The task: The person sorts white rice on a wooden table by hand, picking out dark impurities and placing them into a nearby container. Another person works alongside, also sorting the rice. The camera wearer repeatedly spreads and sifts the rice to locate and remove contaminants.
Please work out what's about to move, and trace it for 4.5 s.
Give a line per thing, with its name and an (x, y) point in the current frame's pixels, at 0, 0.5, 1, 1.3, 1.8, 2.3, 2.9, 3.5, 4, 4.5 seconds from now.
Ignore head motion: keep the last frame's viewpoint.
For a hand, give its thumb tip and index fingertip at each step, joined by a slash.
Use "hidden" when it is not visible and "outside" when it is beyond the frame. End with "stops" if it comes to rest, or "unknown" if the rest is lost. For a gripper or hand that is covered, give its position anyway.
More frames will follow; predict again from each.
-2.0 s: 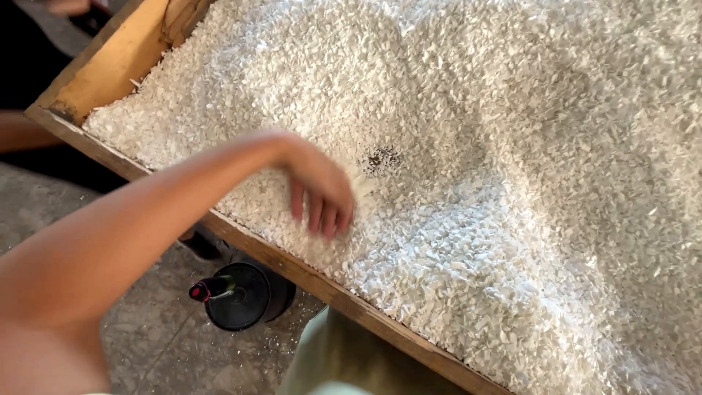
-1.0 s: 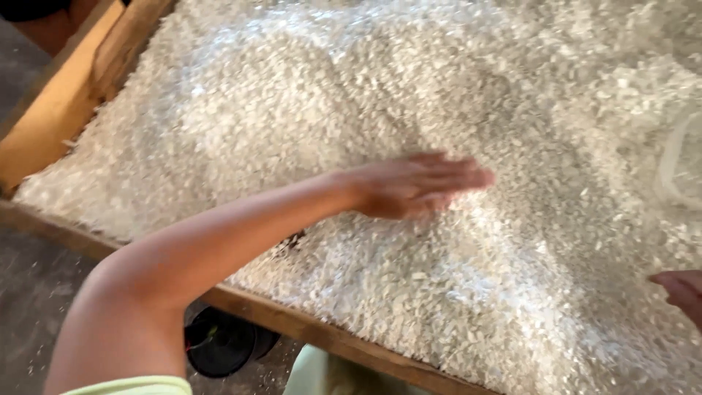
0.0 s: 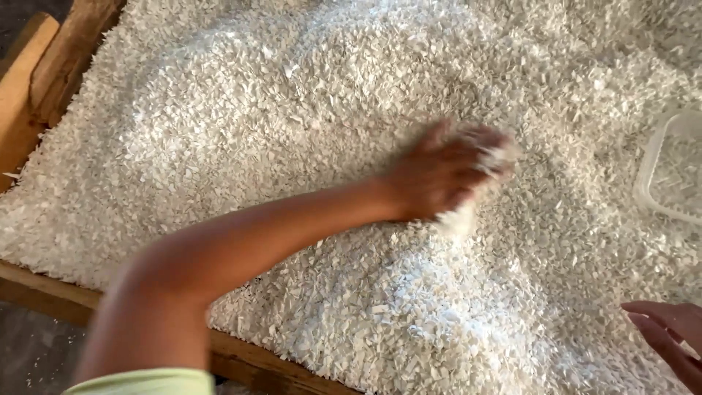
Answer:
left hand: (483, 199)/(502, 184) (357, 144)/(380, 127) (317, 148)/(324, 144) (319, 179)/(344, 165) (360, 222)/(392, 201) (399, 178)/(427, 167) (445, 222)/(460, 216) (421, 157)/(442, 134) (295, 250)/(320, 215) (317, 175)/(330, 169)
right hand: (639, 322)/(626, 306) (645, 312)/(634, 302) (441, 206)/(406, 188) (389, 201)/(362, 179) (515, 247)/(498, 206) (485, 243)/(478, 189) (530, 226)/(527, 216) (557, 217)/(566, 222) (541, 222)/(562, 235) (559, 206)/(545, 190)

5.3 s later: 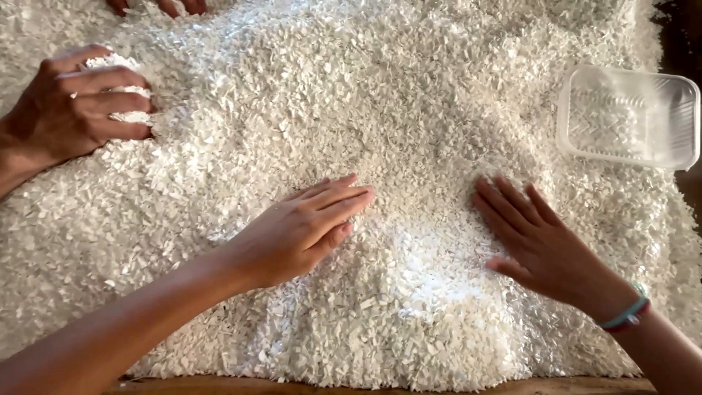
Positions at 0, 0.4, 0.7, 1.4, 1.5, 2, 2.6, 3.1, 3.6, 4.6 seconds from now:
small dark impurity: hidden (434, 270) (434, 270) (434, 270) (434, 270) (439, 257) (528, 175) (512, 198) (514, 201) hidden
left hand: (349, 227)/(375, 192) (383, 151)/(400, 135) (391, 195)/(410, 183) (421, 294)/(439, 281) (422, 301)/(437, 286) (399, 253)/(416, 256) (370, 239)/(389, 233) (363, 231)/(378, 232) (369, 233)/(381, 232) (353, 225)/(374, 189)
right hand: (484, 271)/(475, 197) (525, 273)/(512, 204) (502, 252)/(488, 199) (445, 253)/(424, 253) (440, 252)/(418, 257) (450, 249)/(424, 242) (539, 190)/(535, 167) (519, 208)/(505, 195) (514, 206)/(507, 190) outside

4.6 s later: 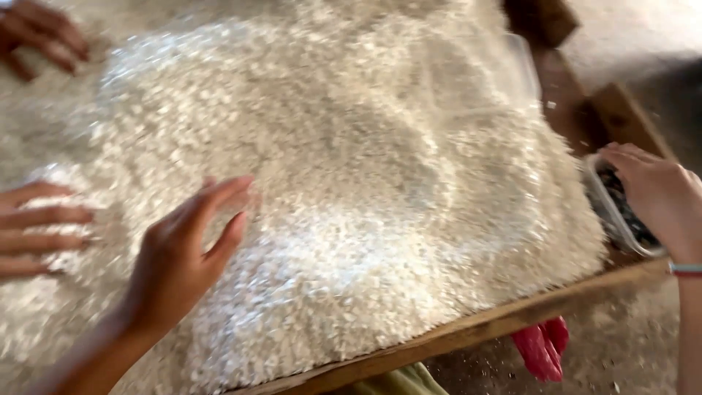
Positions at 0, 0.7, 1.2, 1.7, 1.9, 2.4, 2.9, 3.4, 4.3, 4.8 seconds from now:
small dark impurity: hidden hidden hidden hidden hidden hidden hidden hidden (489, 182) (489, 167)
left hand: (239, 222)/(244, 185) (230, 226)/(243, 237) (238, 230)/(248, 238) (219, 214)/(228, 218) (208, 217)/(214, 214) (199, 227)/(211, 223) (163, 224)/(173, 221) (159, 221)/(172, 219) (379, 198)/(389, 180) (480, 178)/(490, 174)
right hand: (622, 172)/(604, 153) (375, 188)/(346, 152) (417, 255)/(385, 214) (407, 241)/(371, 204) (354, 196)/(319, 166) (479, 194)/(457, 177) (483, 208)/(474, 202) (479, 213)/(474, 206) (495, 187)/(488, 191) (489, 172)/(483, 176)

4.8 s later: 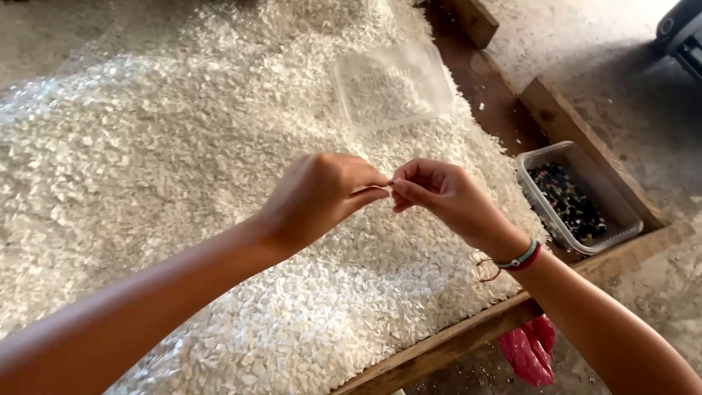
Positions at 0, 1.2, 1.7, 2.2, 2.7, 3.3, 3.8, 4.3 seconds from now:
left hand: (379, 195)/(389, 190) (598, 100)/(591, 98) (575, 175)/(572, 174) (557, 94)/(547, 111) outside/(3, 269) outside outside outside
right hand: (396, 186)/(394, 190) (385, 195)/(371, 197) (403, 174)/(408, 182) (418, 169)/(415, 164) (262, 281)/(237, 269) (176, 208)/(127, 181) (167, 253)/(109, 235) (218, 207)/(166, 202)

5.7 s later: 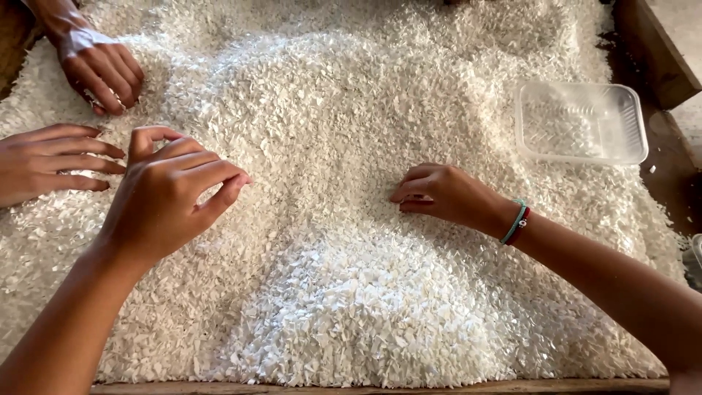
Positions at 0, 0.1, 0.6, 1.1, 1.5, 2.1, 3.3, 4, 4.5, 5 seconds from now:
left hand: (240, 182)/(239, 182) (238, 182)/(238, 180) (241, 182)/(237, 184) (230, 179)/(232, 179) (238, 183)/(237, 185) (235, 180)/(239, 183) (238, 194)/(248, 189) (255, 223)/(276, 188) (229, 239)/(272, 191) (278, 209)/(296, 170)
right hand: (402, 210)/(393, 201) (402, 207)/(391, 201) (342, 221)/(295, 230) (320, 180)/(287, 155) (333, 209)/(300, 188) (277, 236)/(252, 235) (388, 213)/(355, 195) (534, 269)/(497, 246) (530, 330)/(490, 286) (528, 316)/(490, 297)

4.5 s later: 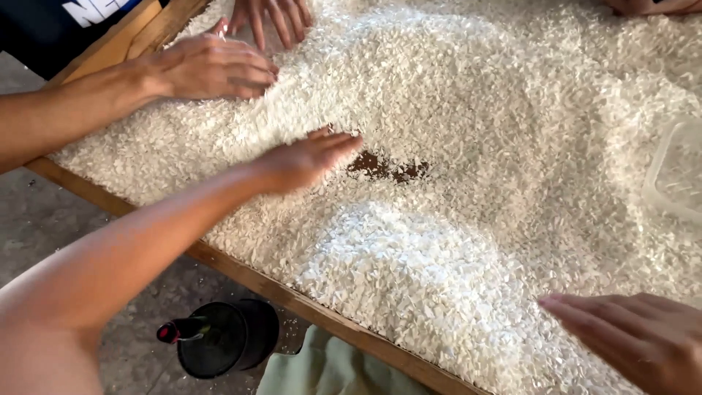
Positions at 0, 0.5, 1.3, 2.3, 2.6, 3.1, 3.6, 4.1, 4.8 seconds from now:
small handful of white rice: hidden hidden hidden hidden hidden hidden (514, 250) (514, 288) (529, 198)
left hand: (314, 164)/(363, 138) (363, 153)/(390, 126) (438, 184)/(451, 185) (433, 172)/(437, 172) (448, 192)/(451, 192) (493, 236)/(497, 239) (509, 256)/(519, 258) (519, 308)/(503, 282) (556, 175)/(550, 208)
right hand: (574, 367)/(545, 303) (578, 354)/(541, 314) (584, 290)/(557, 264) (496, 230)/(477, 191) (535, 258)/(488, 231) (590, 253)/(568, 239) (657, 287)/(652, 274) (636, 283)/(613, 259) (657, 279)/(622, 261)

